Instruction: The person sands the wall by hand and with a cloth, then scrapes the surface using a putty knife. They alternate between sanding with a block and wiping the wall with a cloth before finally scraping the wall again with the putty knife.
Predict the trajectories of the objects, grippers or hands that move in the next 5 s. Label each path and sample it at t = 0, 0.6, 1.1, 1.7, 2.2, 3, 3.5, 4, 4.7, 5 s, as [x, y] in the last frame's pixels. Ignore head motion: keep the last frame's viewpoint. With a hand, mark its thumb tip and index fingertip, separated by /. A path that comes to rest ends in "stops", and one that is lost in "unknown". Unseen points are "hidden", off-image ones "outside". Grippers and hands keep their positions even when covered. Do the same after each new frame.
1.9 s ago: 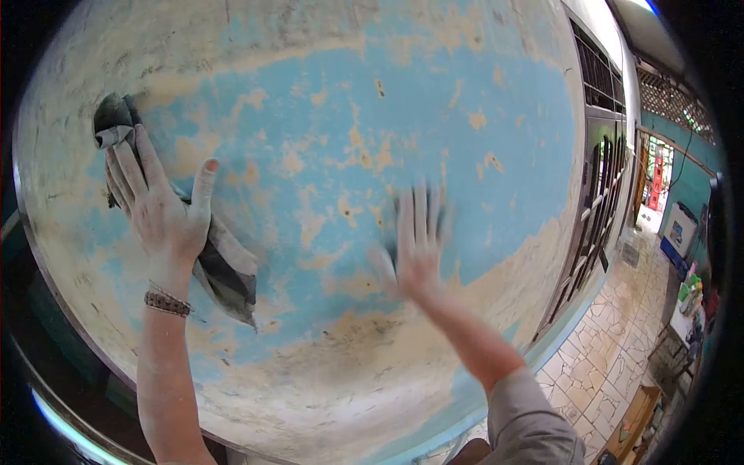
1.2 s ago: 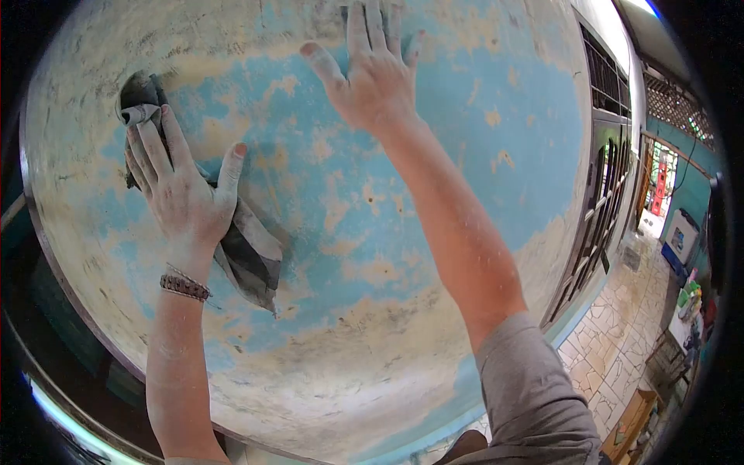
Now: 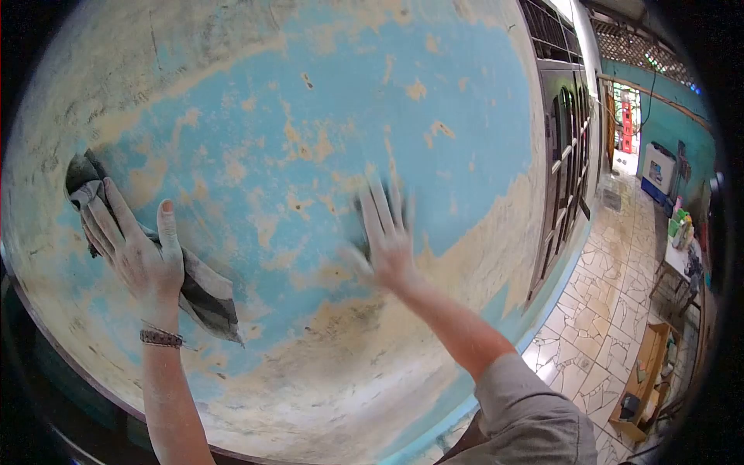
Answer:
grey striped cloth rag: [156, 246] [156, 246] [155, 246] hidden hidden [154, 255] [157, 252] [161, 252] [191, 275] [187, 271]
folded dark sandpaper: [381, 219] [398, 209] [392, 227] [339, 145] [328, 141] [357, 186] [354, 177] [375, 252] [410, 251] [418, 255]
right hand: [340, 249]/[367, 194] [352, 235]/[384, 178] [343, 251]/[371, 190] [282, 197]/[315, 118] [270, 186]/[305, 109] [307, 223]/[339, 153] [299, 225]/[332, 139] [333, 281]/[363, 222] [371, 274]/[409, 228] [382, 278]/[412, 233]

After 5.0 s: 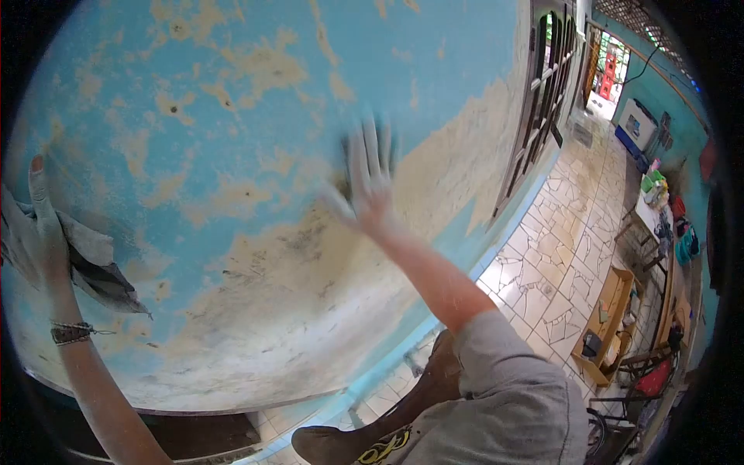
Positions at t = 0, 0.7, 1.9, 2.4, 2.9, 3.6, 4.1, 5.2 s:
grey striped cloth rag: [62, 241] [46, 232] [28, 225] [69, 271] [114, 335] [144, 342] stops
folded dark sandpaper: [365, 160] [343, 45] hidden hidden hidden [201, 265] [236, 283] [53, 149]
right hand: [317, 194]/[357, 130] [278, 87]/[332, 9] unknown

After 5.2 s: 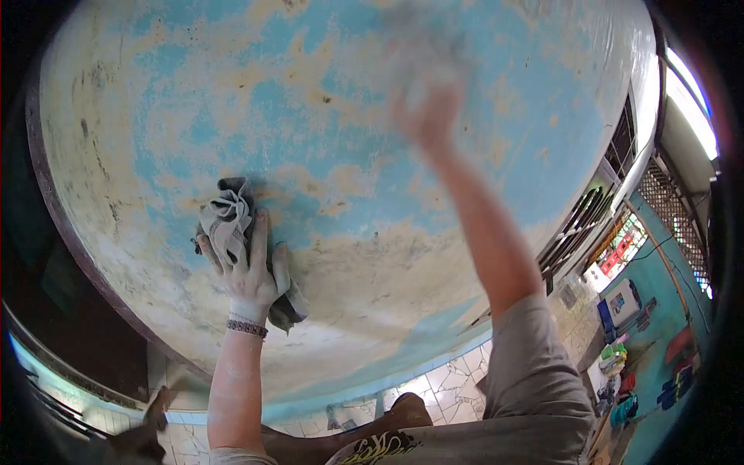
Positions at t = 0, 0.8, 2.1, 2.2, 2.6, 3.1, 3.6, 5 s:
grey striped cloth rag: [239, 238] [196, 271] [232, 312] stops
folded dark sandpaper: [424, 52] [334, 111] [258, 247] [268, 245] [266, 180] [280, 249] [279, 256] [271, 262]
left hand: [271, 245]/[256, 213] [229, 256]/[194, 240] [272, 318]/[246, 299] [268, 317]/[248, 300] [267, 314]/[244, 299] stops
right hand: [379, 86]/[365, 53] [317, 171]/[289, 140] [246, 261]/[246, 224] [265, 264]/[260, 232] [247, 200]/[258, 151] [269, 275]/[262, 236] [272, 282]/[266, 250] [265, 278]/[247, 245]

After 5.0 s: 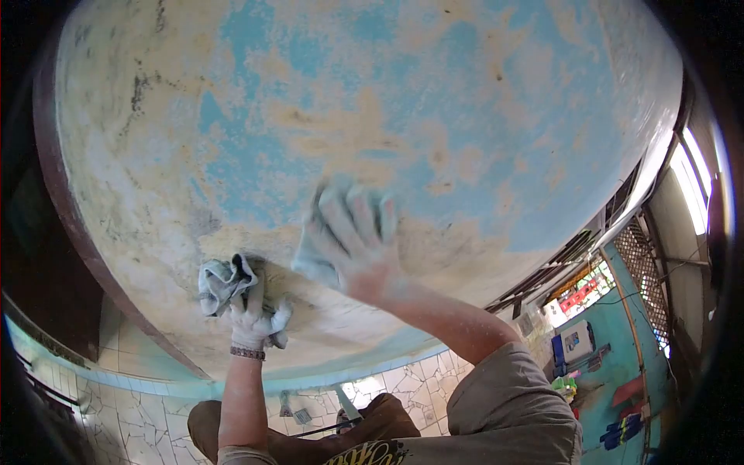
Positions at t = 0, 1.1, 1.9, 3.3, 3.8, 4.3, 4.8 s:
grey striped cloth rag: [232, 288] [231, 287] [219, 268] [535, 117] [580, 145] [573, 161] [558, 170]
folded dark sandpaper: [331, 232] [342, 133] [336, 108] [507, 237] [504, 249] [503, 249] [483, 259]
left hand: [283, 298]/[255, 273] [280, 295]/[248, 271] [270, 280]/[233, 251] [488, 150]/[546, 95] [533, 156]/[587, 130] [540, 166]/[589, 131] [536, 167]/[578, 124]
right hand: [311, 251]/[313, 204] [308, 194]/[296, 118] [310, 164]/[309, 82] [483, 239]/[514, 220] [481, 250]/[509, 238] [490, 249]/[509, 239] [472, 264]/[487, 249]

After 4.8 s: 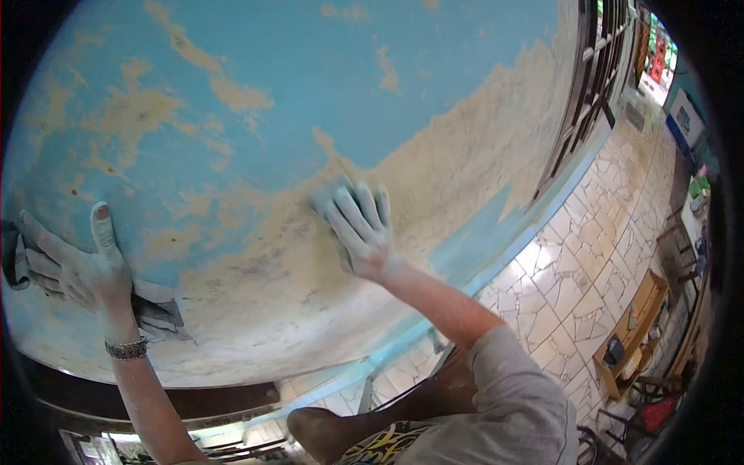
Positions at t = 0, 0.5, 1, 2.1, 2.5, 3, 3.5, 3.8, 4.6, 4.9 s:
grey striped cloth rag: [70, 277] [33, 262] [34, 258] hidden [49, 205] [65, 211] [68, 215] [57, 218] [157, 325] [172, 250]
folded dark sandpaper: [346, 212] [303, 170] [329, 190] [326, 50] outside hidden outside [126, 225] [183, 99] [96, 106]
left hand: [104, 210]/[25, 210] [101, 198]/[16, 210] [75, 225]/[28, 215] unknown
right hand: [337, 231]/[327, 202] [285, 204]/[272, 164] [331, 216]/[337, 185] [302, 43]/[329, 41] outside unknown

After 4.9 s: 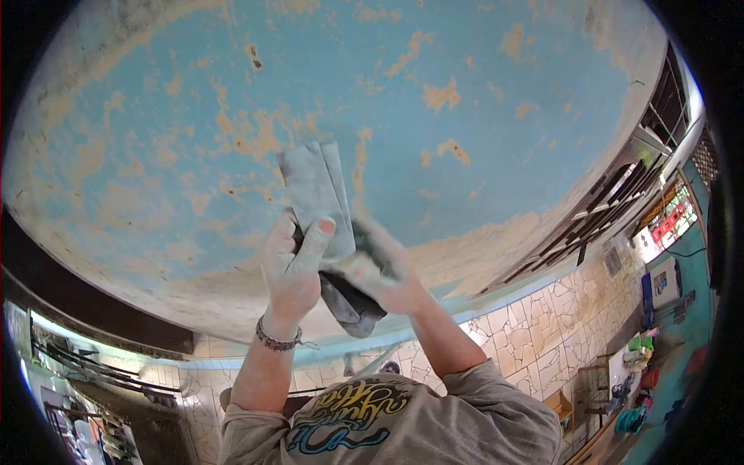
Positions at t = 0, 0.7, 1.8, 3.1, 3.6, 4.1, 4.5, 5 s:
grey striped cloth rag: [351, 296] [431, 251] [460, 187] [480, 192] [483, 194] [490, 202] stops
folded dark sandpaper: [317, 200] [285, 220] [329, 124] [392, 129] [396, 180] [396, 200] [408, 157] [410, 144]
left hand: [324, 219]/[324, 214] [272, 206]/[326, 213] [336, 126]/[327, 104] [460, 178]/[416, 113] [440, 221]/[414, 168] [437, 235]/[420, 184] [457, 199]/[429, 144] [472, 186]/[429, 134]
right hand: [350, 254]/[340, 226] [450, 238]/[445, 237] [475, 178]/[475, 173] [497, 186]/[495, 180] [500, 188]/[498, 183] [514, 196]/[508, 189] stops

